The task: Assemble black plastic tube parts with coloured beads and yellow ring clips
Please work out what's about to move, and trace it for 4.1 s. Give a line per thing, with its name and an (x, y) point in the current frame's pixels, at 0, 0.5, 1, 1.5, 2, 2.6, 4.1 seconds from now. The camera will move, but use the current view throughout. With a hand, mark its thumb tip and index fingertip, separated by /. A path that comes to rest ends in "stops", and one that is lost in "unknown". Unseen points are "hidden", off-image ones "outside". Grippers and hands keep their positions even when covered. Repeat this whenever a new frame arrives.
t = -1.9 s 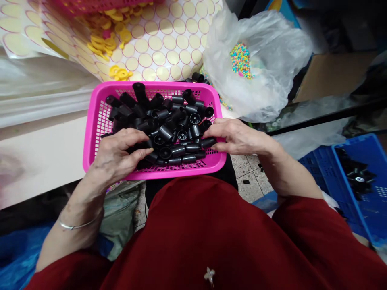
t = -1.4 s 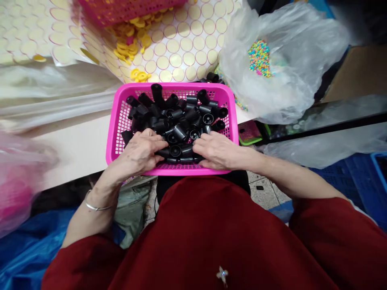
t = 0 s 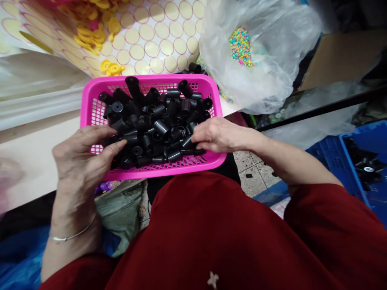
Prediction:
short black plastic tube: hidden hidden hidden hidden hidden (163, 140) (191, 113)
right hand: (197, 141)/(197, 143) (184, 153)/(184, 155) (177, 155)/(176, 157) (163, 162)/(167, 161) (158, 162)/(161, 162) (165, 149)/(160, 139) (189, 122)/(183, 100)

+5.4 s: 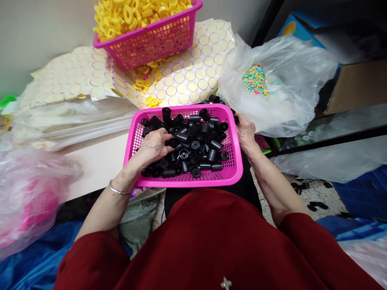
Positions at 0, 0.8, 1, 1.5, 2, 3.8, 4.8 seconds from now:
slim black plastic tube: hidden (136, 145) (134, 147) (162, 149) (167, 148) hidden hidden
short black plastic tube: hidden hidden hidden (184, 144) (185, 144) (240, 124) (240, 124)
left hand: (174, 148)/(174, 141) (151, 149)/(147, 139) (149, 151)/(141, 135) (174, 158)/(170, 145) (178, 157)/(174, 141) (153, 165)/(154, 162) (153, 170)/(154, 163)
right hand: (231, 122)/(232, 118) (165, 166)/(164, 169) (168, 162)/(162, 163) (183, 154)/(182, 139) (184, 152)/(183, 142) (191, 172)/(191, 174) (199, 142)/(192, 135)

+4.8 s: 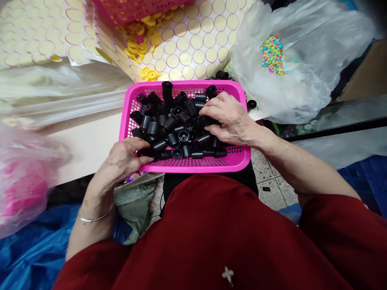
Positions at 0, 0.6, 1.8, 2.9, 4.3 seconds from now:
slim black plastic tube: hidden hidden (171, 136) (185, 131) hidden
left hand: (152, 154)/(153, 147) (129, 141)/(128, 138) (166, 134)/(169, 128) (184, 129)/(182, 124) (145, 147)/(144, 145)
right hand: (206, 123)/(198, 115) (205, 126)/(200, 122) (193, 143)/(187, 135) (196, 146)/(195, 132) (244, 114)/(252, 103)

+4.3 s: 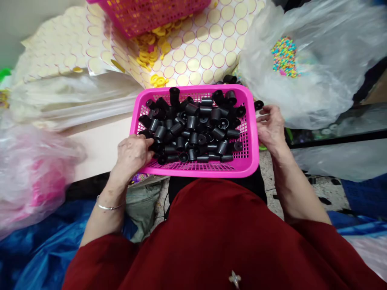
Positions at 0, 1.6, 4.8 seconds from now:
short black plastic tube: hidden (231, 133) (276, 122)
left hand: (151, 150)/(151, 149) (197, 153)/(192, 151) unknown
right hand: (251, 118)/(259, 107) (237, 142)/(232, 124) (293, 117)/(279, 112)

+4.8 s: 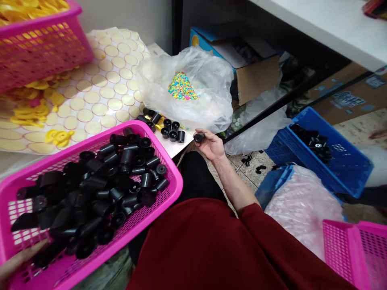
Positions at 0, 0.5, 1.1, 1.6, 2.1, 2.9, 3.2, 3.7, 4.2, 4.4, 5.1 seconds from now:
pink basket of black tubes: hidden (104, 200) (187, 185) (260, 199) (258, 190) (256, 185) (256, 185) (249, 181) (254, 182) (254, 183) (249, 181)
short black plastic tube: (199, 138) (188, 136) (190, 134) stops
right hand: (204, 133)/(195, 131) (184, 140)/(187, 130) (267, 184)/(258, 177) (244, 196)/(247, 183) unknown

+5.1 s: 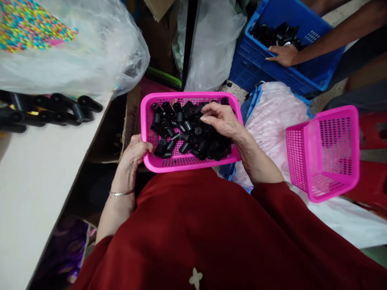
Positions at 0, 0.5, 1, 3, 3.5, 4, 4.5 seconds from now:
pink basket of black tubes: (192, 131) (195, 131) (195, 132) (359, 95) outside hidden hidden
right hand: (196, 120)/(196, 115) (174, 145)/(181, 131) (249, 113)/(253, 110) outside/(386, 153) (215, 141)/(214, 140) (198, 144)/(196, 142) (147, 127)/(150, 127)

